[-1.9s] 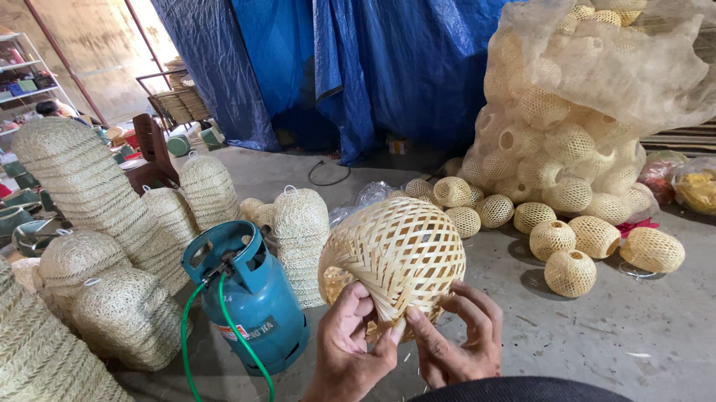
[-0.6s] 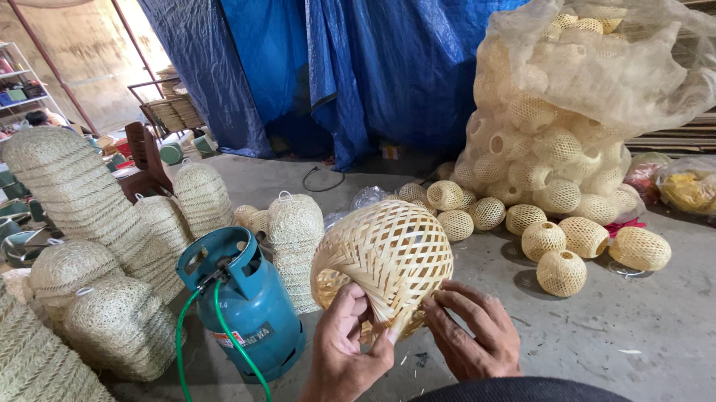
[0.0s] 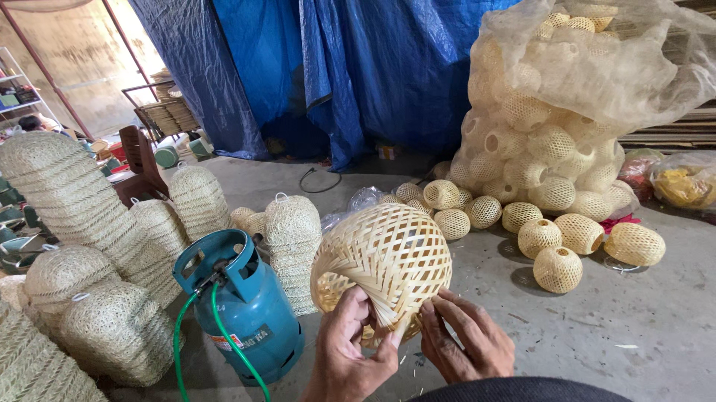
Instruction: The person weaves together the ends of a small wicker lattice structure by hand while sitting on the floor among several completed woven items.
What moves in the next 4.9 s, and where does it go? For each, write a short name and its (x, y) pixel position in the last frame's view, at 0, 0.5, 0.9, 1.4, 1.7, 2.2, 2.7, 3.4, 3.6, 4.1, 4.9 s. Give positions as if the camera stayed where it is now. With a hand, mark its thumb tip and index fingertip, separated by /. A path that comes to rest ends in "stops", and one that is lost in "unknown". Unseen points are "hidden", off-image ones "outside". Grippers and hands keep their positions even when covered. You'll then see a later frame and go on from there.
unfinished woven bamboo lantern: (381, 267) (389, 264) (397, 267) (397, 270) (391, 265) (372, 260) (381, 263) (377, 260) (378, 260) (379, 254) (362, 251)
left hand: (392, 340)/(385, 288) (395, 326)/(392, 289) (389, 326)/(390, 297) (382, 316)/(383, 286) (393, 324)/(389, 291) (390, 330)/(388, 295) (394, 332)/(389, 297) (392, 336)/(388, 302) (394, 335)/(388, 300) (390, 322)/(378, 293) (389, 327)/(374, 303)
right hand: (425, 321)/(424, 304) (425, 319)/(425, 304) (425, 317)/(423, 304) (427, 327)/(424, 303) (429, 319)/(432, 301) (425, 321)/(422, 294) (426, 319)/(423, 297) (425, 322)/(424, 304) (427, 324)/(426, 304) (417, 338)/(418, 321) (408, 339)/(408, 309)

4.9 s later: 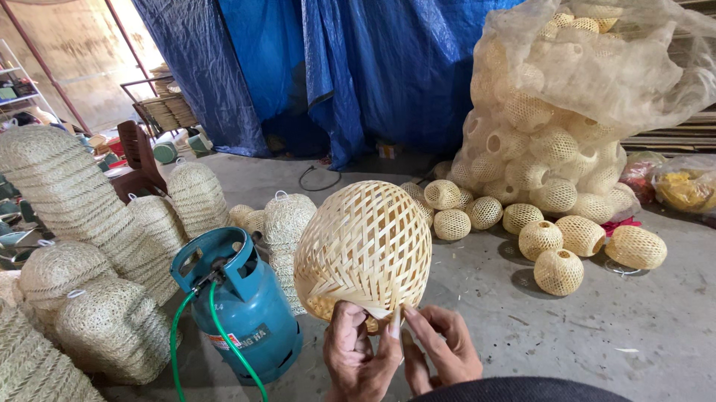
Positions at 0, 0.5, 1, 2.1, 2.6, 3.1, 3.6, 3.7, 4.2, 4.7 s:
unfinished woven bamboo lantern: (364, 251) (365, 253) (367, 254) (365, 258) (366, 256) (372, 255) (371, 256) (372, 256) stops
left hand: (391, 329)/(376, 305) (393, 333)/(377, 305) (388, 331)/(373, 298) (382, 327)/(370, 285) (384, 323)/(371, 285) (387, 324)/(373, 281) (382, 339)/(369, 288) (385, 339)/(370, 290) (388, 343)/(373, 295) (382, 332)/(369, 288)
right hand: (410, 342)/(411, 311) (406, 338)/(406, 308) (406, 335)/(401, 310) (402, 337)/(400, 305) (402, 338)/(402, 305) (402, 340)/(400, 309) (394, 333)/(396, 313) (396, 332)/(398, 317) (401, 335)/(402, 323) (407, 337)/(398, 317)

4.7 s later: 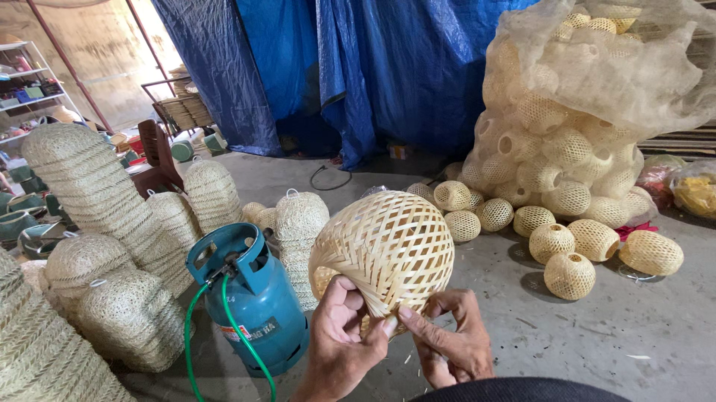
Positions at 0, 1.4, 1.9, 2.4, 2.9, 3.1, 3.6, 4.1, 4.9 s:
unfinished woven bamboo lantern: (381, 256) (388, 267) (389, 269) (388, 257) (385, 256) (378, 252) (374, 249) (377, 254) (375, 260)
right hand: (414, 331)/(406, 310) (420, 335)/(403, 313) (427, 335)/(416, 306) (419, 337)/(413, 312) (419, 346)/(409, 313) (414, 344)/(406, 312) (412, 335)/(403, 308) (424, 321)/(421, 292) (427, 328)/(425, 296)

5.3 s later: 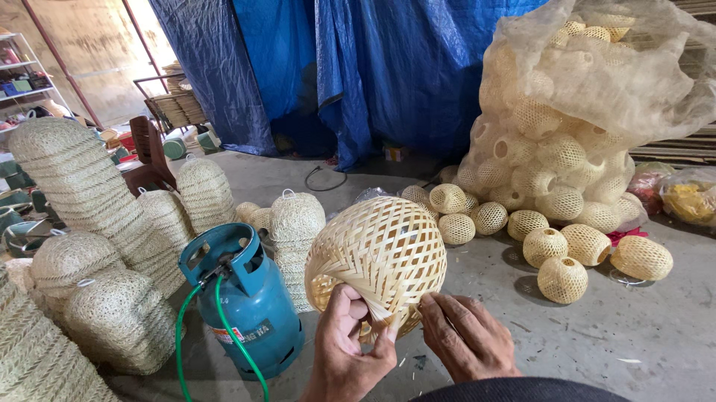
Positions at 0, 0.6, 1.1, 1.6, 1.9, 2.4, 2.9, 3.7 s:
unfinished woven bamboo lantern: (376, 262) (379, 263) (372, 254) (379, 259) (383, 258) (387, 256) (375, 253) (359, 250)
left hand: (395, 334)/(378, 296) (388, 336)/(376, 293) (396, 331)/(379, 293) (398, 328)/(384, 291) (401, 327)/(387, 293) (401, 319)/(388, 291) (397, 320)/(385, 289) (402, 312)/(383, 297)
right hand: (421, 320)/(426, 298) (423, 319)/(427, 295) (432, 331)/(429, 300) (427, 323)/(429, 297) (430, 319)/(432, 297) (426, 317)/(431, 297) (425, 310)/(430, 289) (420, 323)/(416, 289)

